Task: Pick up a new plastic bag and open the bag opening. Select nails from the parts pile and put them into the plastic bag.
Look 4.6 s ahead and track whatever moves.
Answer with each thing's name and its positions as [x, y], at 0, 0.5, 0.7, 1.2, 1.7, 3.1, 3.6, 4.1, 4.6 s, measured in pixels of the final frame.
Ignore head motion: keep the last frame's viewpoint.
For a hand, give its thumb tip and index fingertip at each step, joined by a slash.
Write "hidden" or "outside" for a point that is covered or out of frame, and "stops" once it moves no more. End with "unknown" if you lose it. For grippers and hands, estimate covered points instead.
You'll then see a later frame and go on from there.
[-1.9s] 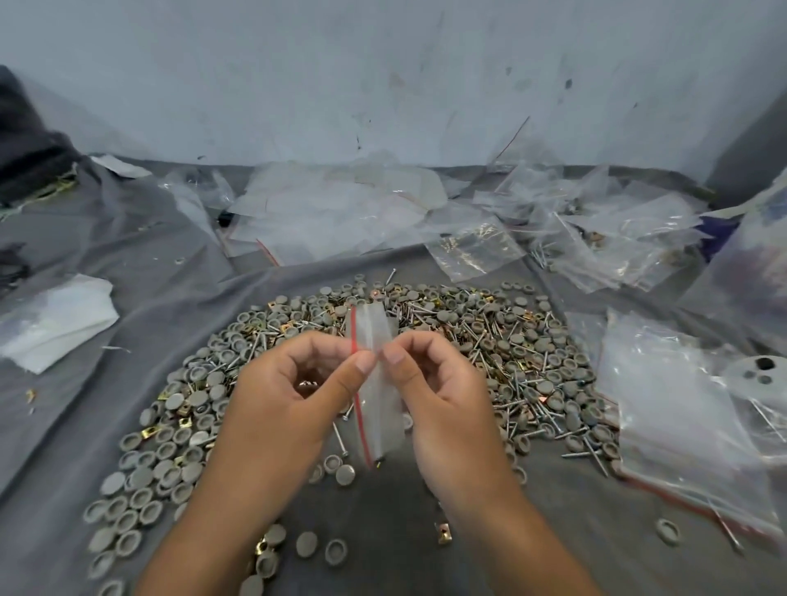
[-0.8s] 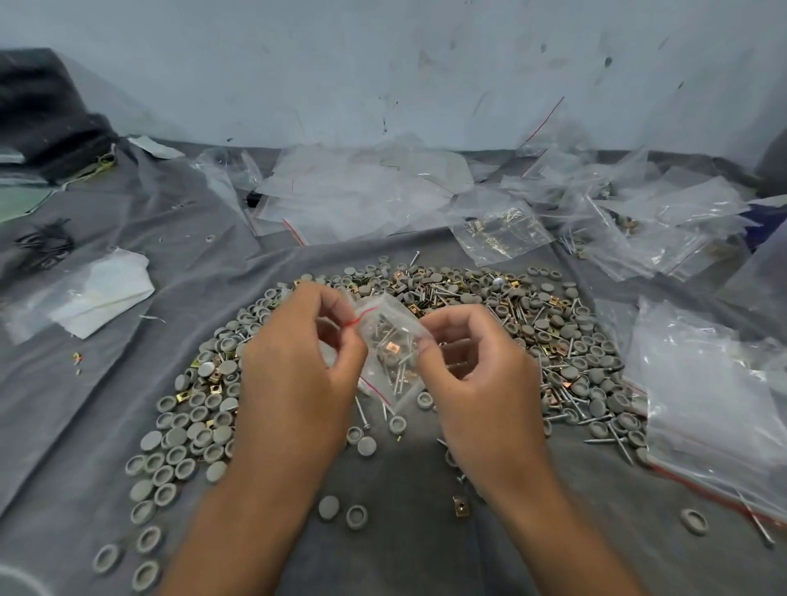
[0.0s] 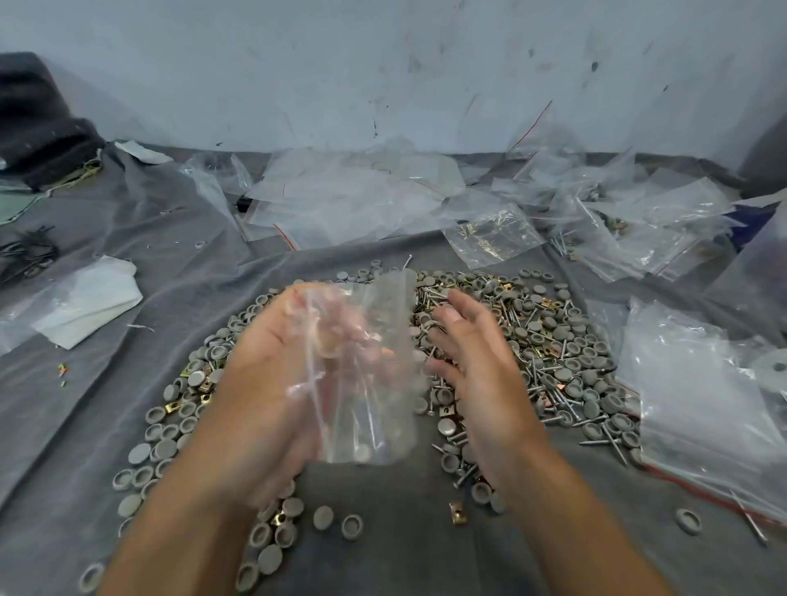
clear zip bag with red strip: [359, 371] [379, 341] [338, 319] [395, 330] [348, 300] [328, 360] [364, 362] [388, 387] [355, 339]
grey plastic cap: hidden hidden hidden hidden hidden hidden [428, 327] [376, 382] hidden
left hand: [344, 326]/[351, 326] [295, 293]/[277, 311] [267, 281]/[285, 299] [389, 336]/[370, 285] [350, 306]/[310, 253] [343, 316]/[343, 310] [399, 333]/[357, 328] [359, 344]/[395, 355] [310, 306]/[342, 301]
right hand: [440, 302]/[435, 288] [480, 312]/[464, 312] [494, 313]/[494, 307] [457, 410]/[464, 405] [456, 384]/[445, 381] [428, 397]/[423, 375] [443, 316]/[424, 314] [399, 361]/[386, 362] [444, 352]/[437, 344]

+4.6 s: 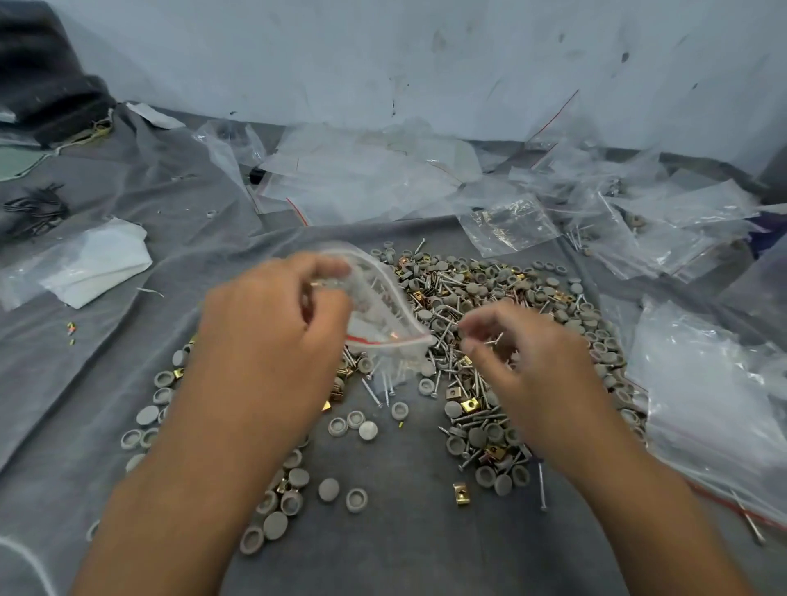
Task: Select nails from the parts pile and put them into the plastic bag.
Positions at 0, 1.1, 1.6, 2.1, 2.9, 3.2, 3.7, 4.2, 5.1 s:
clear zip bag with red strip: [375, 313] [381, 335] [377, 329] [380, 327] [381, 329] stops
silver nail: hidden hidden hidden hidden hidden [477, 307] [396, 339] hidden hidden
left hand: [333, 277]/[363, 274] [373, 326]/[381, 276] [352, 312]/[374, 272] [351, 312]/[374, 272] [354, 314]/[377, 271] [358, 314]/[379, 270] [375, 325]/[394, 285] [368, 325]/[386, 277] [364, 322]/[383, 275]
right hand: [460, 335]/[453, 326] [401, 327]/[397, 308] [465, 346]/[462, 332] [439, 347]/[454, 329] [447, 350]/[448, 344] [466, 311]/[462, 322] [402, 348]/[406, 315] [447, 355]/[442, 322] [453, 305]/[451, 315]

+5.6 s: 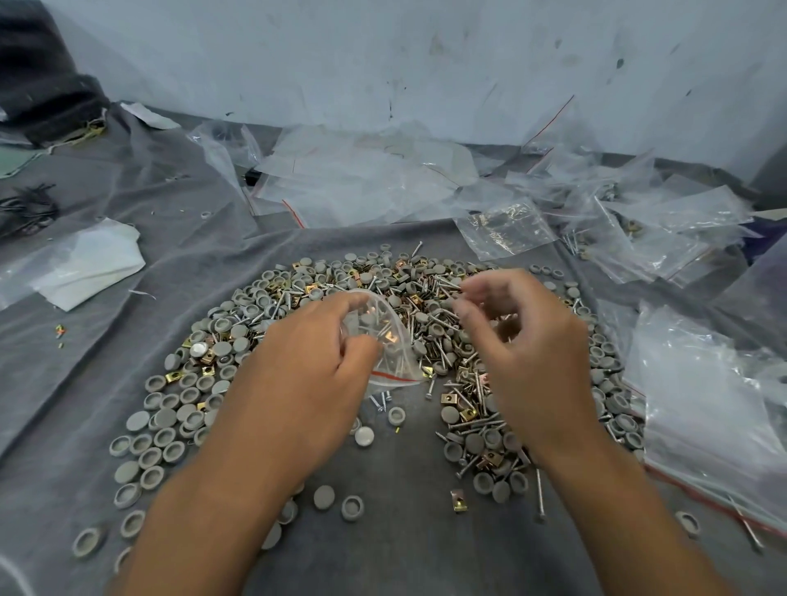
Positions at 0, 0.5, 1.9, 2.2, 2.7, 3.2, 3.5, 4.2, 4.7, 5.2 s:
silver nail: hidden hidden [458, 369] [463, 332] [378, 332] hidden hidden hidden hidden hidden
brass clip nut: hidden hidden hidden hidden hidden hidden hidden hidden [442, 362] [426, 324]
right hand: [451, 305]/[456, 290] [442, 347]/[450, 340] [461, 370]/[466, 370] [471, 334]/[469, 335] [386, 348]/[387, 325] [461, 354]/[454, 345] [460, 369]/[459, 339] [448, 375]/[450, 357] [452, 349]/[440, 353] [443, 322]/[418, 312]

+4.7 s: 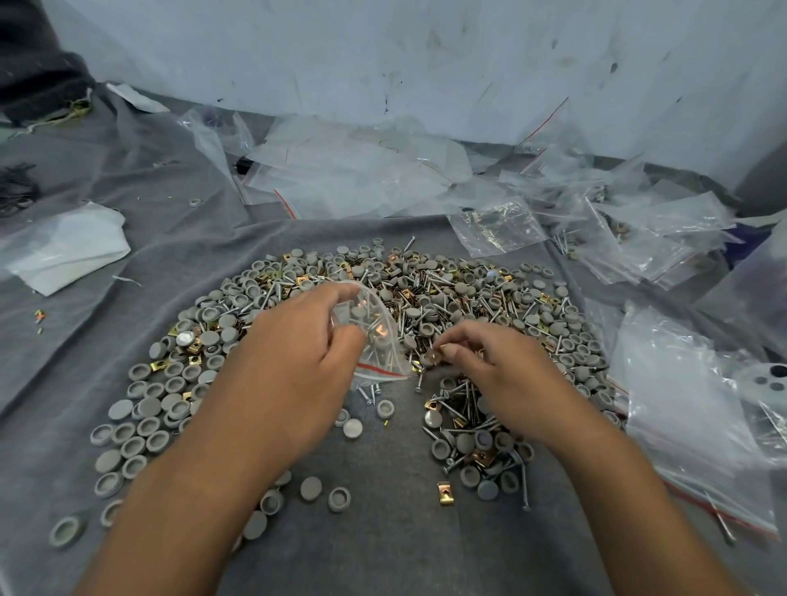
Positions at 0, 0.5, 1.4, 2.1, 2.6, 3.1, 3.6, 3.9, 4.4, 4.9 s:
clear zip bag with red strip: [370, 334] [373, 337] [376, 337] [374, 335] [371, 335] [365, 329] [362, 327] [363, 329] [370, 333] [387, 344]
brass clip nut: [445, 493] [445, 493] [445, 493] [445, 493] [445, 493] [445, 493] [445, 493] [441, 500] [435, 503] [407, 328]
brass clip nut: [432, 356] [418, 317] [402, 300] [416, 346] [377, 323] hidden hidden hidden hidden hidden
left hand: [349, 314]/[373, 270] [358, 316]/[380, 273] [361, 314]/[382, 272] [351, 310]/[371, 270] [361, 314]/[382, 271] [336, 304]/[361, 261] [331, 302]/[358, 269] [335, 305]/[362, 271] [344, 313]/[370, 271] [370, 317]/[389, 282]
right hand: [443, 343]/[430, 347] [434, 315]/[410, 305] [410, 304]/[410, 290] [414, 349]/[424, 350] [383, 316]/[390, 308] [393, 369]/[401, 349] [415, 397]/[422, 407] [436, 494]/[439, 478] [438, 497]/[433, 491] [400, 342]/[414, 334]

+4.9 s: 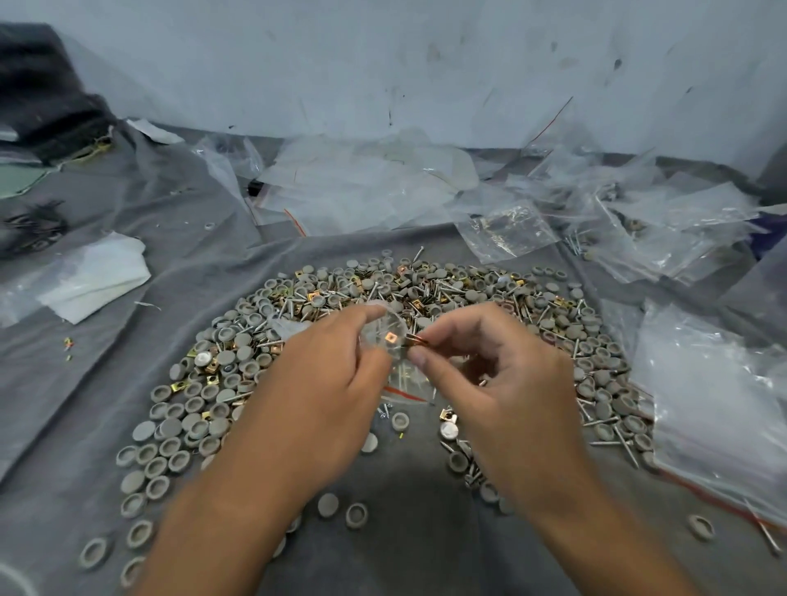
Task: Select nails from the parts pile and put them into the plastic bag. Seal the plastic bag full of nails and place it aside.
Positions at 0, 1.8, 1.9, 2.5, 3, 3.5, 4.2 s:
clear zip bag with red strip: [396, 356] [432, 352] [427, 350] [434, 362] [418, 364] [426, 351] [465, 348]
left hand: [377, 331]/[396, 295] [356, 257]/[325, 264] [355, 260]/[311, 263] [433, 319]/[378, 243] [438, 318]/[387, 249] [443, 325]/[386, 261] [413, 327]/[375, 260]
right hand: [408, 354]/[422, 346] [524, 281]/[523, 276] [509, 286]/[524, 277] [495, 300]/[534, 269] [466, 323]/[508, 275] [463, 336]/[514, 277] [465, 330]/[518, 273]

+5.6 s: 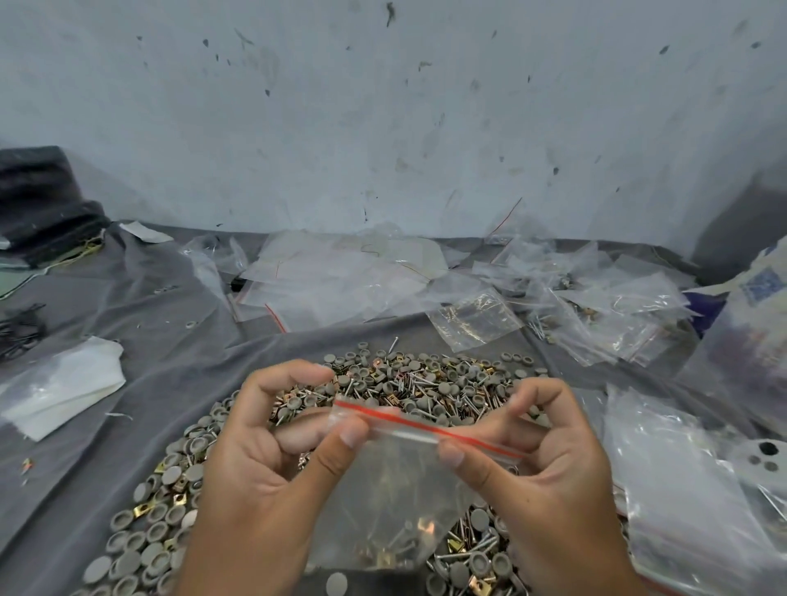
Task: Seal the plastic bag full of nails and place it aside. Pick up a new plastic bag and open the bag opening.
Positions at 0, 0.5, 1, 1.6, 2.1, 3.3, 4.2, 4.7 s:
clear zip bag with red strip: [400, 485] [388, 476] [634, 234] [614, 327] stops
clear zip bag with red strip: [689, 492] [689, 492] [689, 492] [684, 484] [415, 419] [331, 462] [321, 445] [344, 455]
grey plastic cap: [338, 585] [338, 585] [338, 585] [338, 585] [338, 585] [338, 585] [329, 548] hidden
left hand: [376, 458]/[335, 390] [290, 382]/[294, 343] [250, 379]/[288, 358] [271, 384]/[304, 368] [393, 442]/[412, 424] [301, 408]/[296, 410] [339, 464]/[339, 389] [360, 489]/[364, 404]
right hand: [437, 463]/[506, 424] [424, 416]/[453, 384] [641, 213]/[661, 206] [671, 460]/[659, 467] [431, 366]/[391, 387] [381, 426]/[372, 437] [331, 538]/[329, 534] [367, 435]/[382, 415]

